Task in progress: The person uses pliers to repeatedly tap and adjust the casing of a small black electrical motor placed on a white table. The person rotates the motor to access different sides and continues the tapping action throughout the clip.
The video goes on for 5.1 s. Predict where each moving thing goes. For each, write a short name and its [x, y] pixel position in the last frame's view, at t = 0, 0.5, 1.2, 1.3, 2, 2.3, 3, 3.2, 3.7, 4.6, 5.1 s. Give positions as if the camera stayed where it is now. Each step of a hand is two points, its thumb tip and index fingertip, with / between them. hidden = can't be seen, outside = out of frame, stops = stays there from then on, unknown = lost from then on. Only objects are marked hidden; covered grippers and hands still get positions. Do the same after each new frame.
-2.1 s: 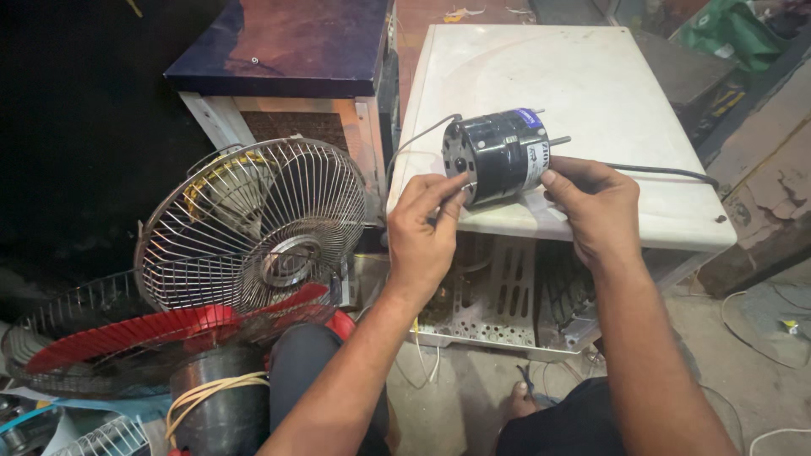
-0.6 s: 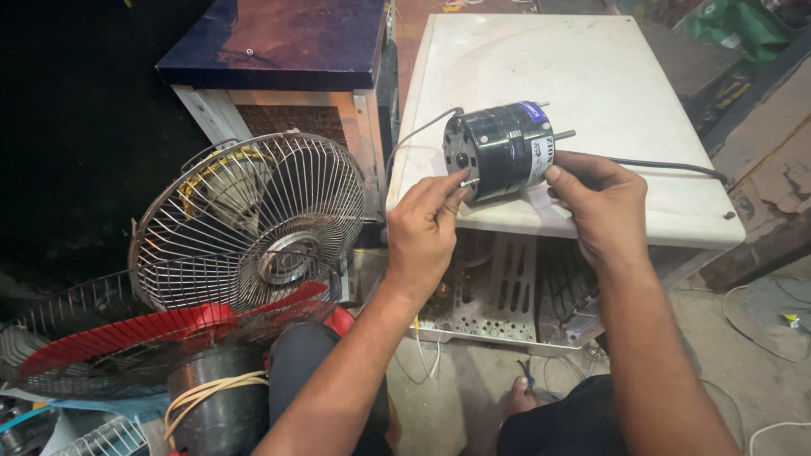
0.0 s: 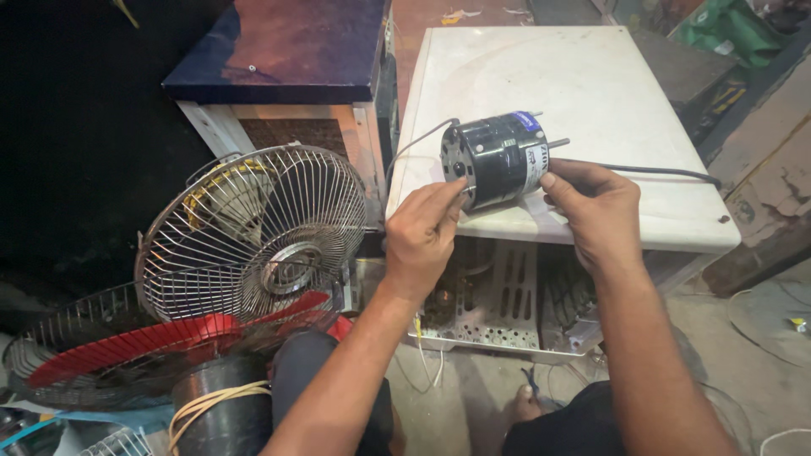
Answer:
small black electric motor: [495, 160] [498, 161] [498, 160] [499, 160] [498, 158] [498, 161] [502, 171] [501, 178] [521, 190] [506, 190] [497, 190]
red-handled pliers: hidden hidden hidden hidden hidden hidden hidden hidden hidden [584, 365] [587, 308]
left hand: [463, 198]/[462, 179] [451, 206]/[468, 180] [473, 209]/[433, 174] [466, 190]/[451, 189] [456, 211]/[457, 174] [426, 173]/[430, 138] [525, 150]/[464, 124] [521, 132]/[481, 122] [556, 134]/[540, 80] [526, 205]/[536, 132] [509, 201]/[532, 150]
right hand: [545, 179]/[549, 165] [547, 179]/[552, 166] [548, 181]/[552, 167] [548, 181]/[551, 165] [547, 179]/[551, 163] [547, 180]/[551, 166] [566, 204]/[549, 148] [587, 220]/[584, 176] outside [584, 450]/[556, 393] [645, 413]/[551, 312]

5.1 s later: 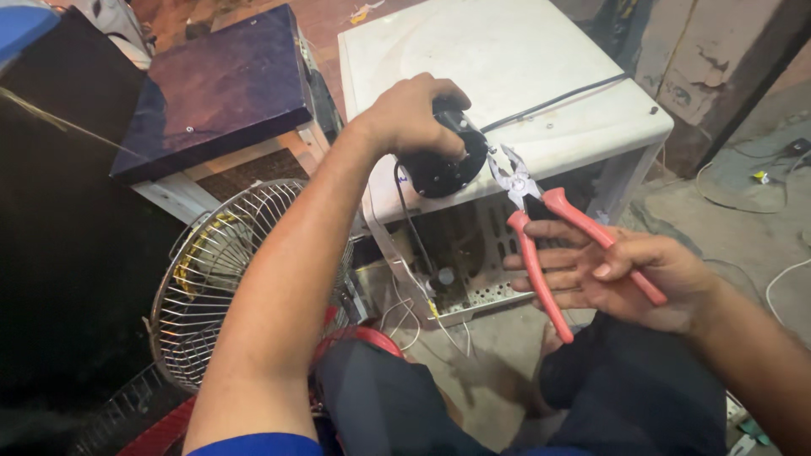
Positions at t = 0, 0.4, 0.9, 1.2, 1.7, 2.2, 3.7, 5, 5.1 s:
red-handled pliers: [539, 212] [528, 207] [511, 216] [508, 217] [546, 275] [584, 244] [599, 101] stops
left hand: [454, 155]/[458, 105] [455, 154]/[459, 106] [461, 158]/[460, 110] [465, 156]/[460, 110] [455, 145]/[457, 104] [451, 142]/[456, 100] [477, 106]/[449, 108] stops
right hand: [611, 273]/[520, 230] [584, 265]/[514, 228] [539, 283]/[500, 238] [531, 284]/[497, 237] [581, 346]/[534, 284] [596, 304]/[581, 265] [487, 178]/[501, 99] [481, 132]/[493, 146] [483, 140]/[498, 134]

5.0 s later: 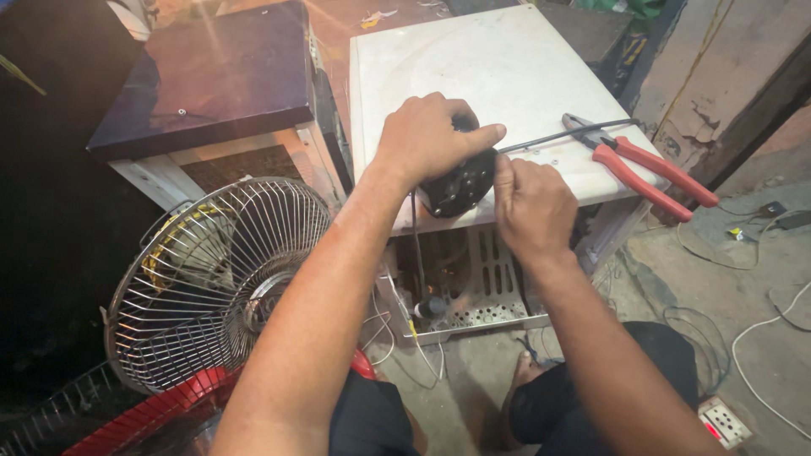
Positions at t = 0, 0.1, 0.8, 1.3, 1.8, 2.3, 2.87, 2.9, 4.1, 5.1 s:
small black electric motor: [456, 167] [460, 169] [462, 169] [461, 162] [459, 167] [443, 162] stops
red-handled pliers: [615, 152] [615, 152] [615, 152] [615, 152] [621, 156] [675, 196] [688, 189] [682, 178] [561, 126] [580, 125]
left hand: [502, 135]/[469, 135] [503, 138]/[469, 135] [505, 139]/[472, 131] [503, 131]/[475, 124] [468, 184]/[477, 125] [440, 168]/[462, 119] [440, 159]/[467, 119] [440, 158]/[466, 119] [440, 168]/[473, 125] [433, 171]/[478, 128]
right hand: [499, 164]/[509, 179] [502, 173]/[518, 169] [514, 181]/[530, 161] [499, 163]/[517, 173] [668, 206]/[663, 174] [715, 266]/[719, 246] [684, 219]/[682, 193] [681, 208]/[680, 178] [586, 135]/[577, 109] [595, 152]/[604, 104]

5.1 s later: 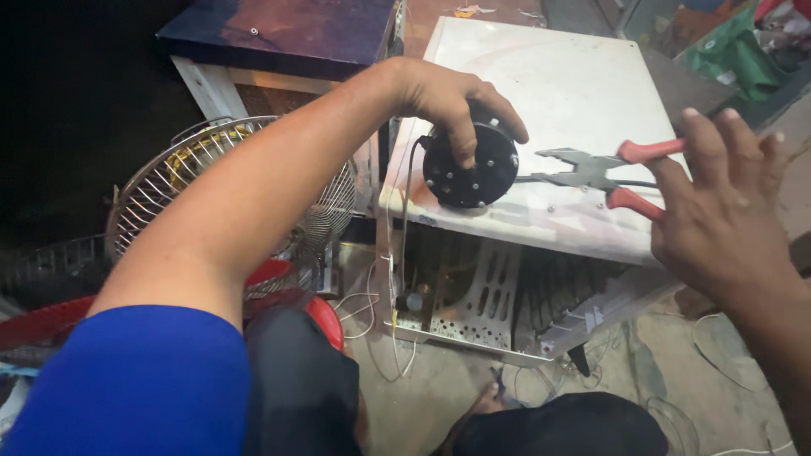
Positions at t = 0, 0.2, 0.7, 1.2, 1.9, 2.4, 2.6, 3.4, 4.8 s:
small black electric motor: [470, 156] [470, 155] [468, 160] [492, 177] [489, 179] [483, 177] [479, 177] [479, 177] [462, 175]
red-handled pliers: [625, 175] [660, 184] [673, 198] [693, 263] [676, 267] [654, 231] stops
left hand: [458, 165]/[519, 140] [459, 164]/[521, 138] [458, 169]/[518, 137] [508, 188]/[520, 142] [506, 190]/[518, 146] [546, 164]/[509, 142] [537, 150]/[503, 139] [533, 152]/[498, 139] [500, 136]/[488, 135]
right hand: [629, 205]/[657, 161] [653, 210]/[686, 168] [686, 234]/[697, 202] [698, 322]/[713, 278] [686, 316]/[685, 266] [625, 237]/[661, 217] [524, 195]/[544, 179] [524, 202]/[539, 185] [652, 269]/[681, 263]

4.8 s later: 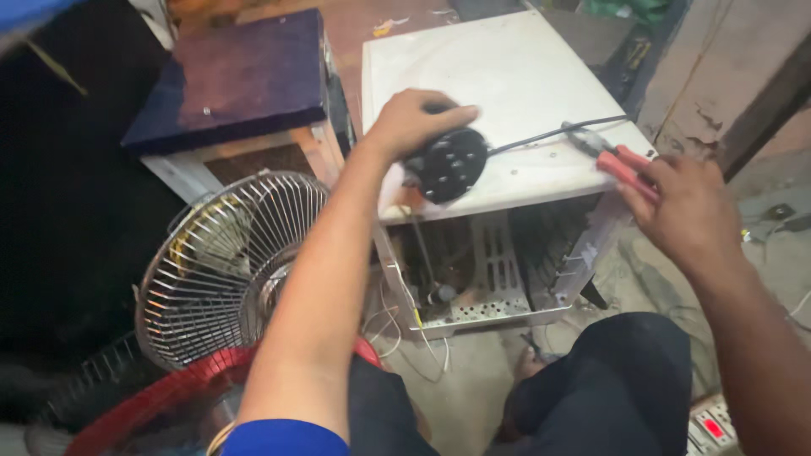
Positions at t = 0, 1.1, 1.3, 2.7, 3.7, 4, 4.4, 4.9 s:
small black electric motor: [445, 157] [435, 153] [445, 150] [452, 153] [454, 153] stops
red-handled pliers: [616, 161] [547, 238] [579, 177] [561, 154] [553, 161] [563, 151] [557, 171] [560, 167]
left hand: [468, 115]/[456, 117] [446, 102]/[451, 102] [456, 99]/[455, 103] [452, 96]/[441, 100] [455, 97]/[445, 104] [454, 100]/[443, 107] [458, 102]/[445, 106] [461, 99]/[447, 107]
right hand: [625, 190]/[647, 178] [563, 292]/[544, 255] [616, 221]/[591, 163] [595, 196]/[566, 145] [599, 198]/[557, 147] [604, 185]/[580, 150] [594, 214]/[553, 167] [596, 210]/[574, 171]

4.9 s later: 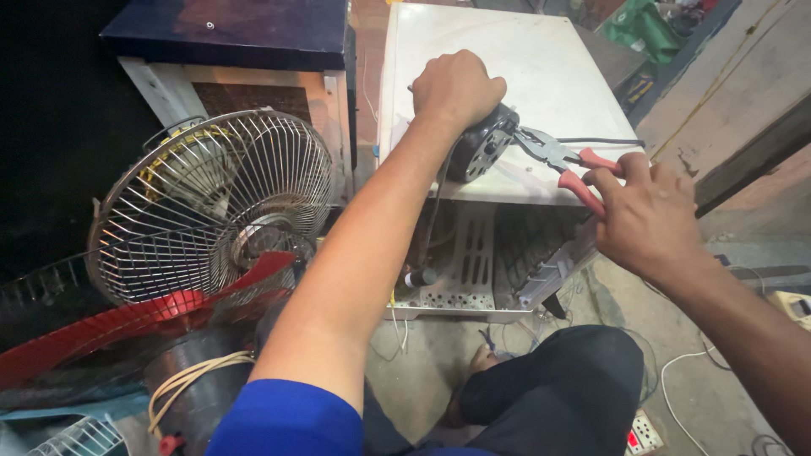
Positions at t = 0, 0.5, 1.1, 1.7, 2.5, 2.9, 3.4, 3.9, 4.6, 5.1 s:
small black electric motor: [479, 138] [463, 139] [456, 138] [461, 136] [487, 151] [510, 138] [503, 142] [491, 136] [486, 129] [485, 121]
red-handled pliers: [579, 171] [582, 200] [627, 224] [677, 211] [554, 282] [499, 319] [492, 328] [490, 330] [509, 331] [554, 116]
left hand: [491, 85]/[473, 91] [487, 85]/[475, 88] [467, 82]/[472, 84] [489, 133]/[470, 83] [511, 174]/[516, 109] [534, 147]/[518, 68] [520, 155]/[527, 79] [552, 97]/[485, 79] [412, 120]/[426, 117] [412, 117]/[424, 115]
right hand: [606, 219]/[591, 178] [606, 256]/[582, 199] [649, 281]/[627, 225] [656, 241]/[667, 211] [543, 314]/[550, 292] [504, 354]/[498, 343] [502, 362]/[497, 352] [499, 363]/[495, 353] [514, 356]/[508, 335] [522, 146]/[535, 140]

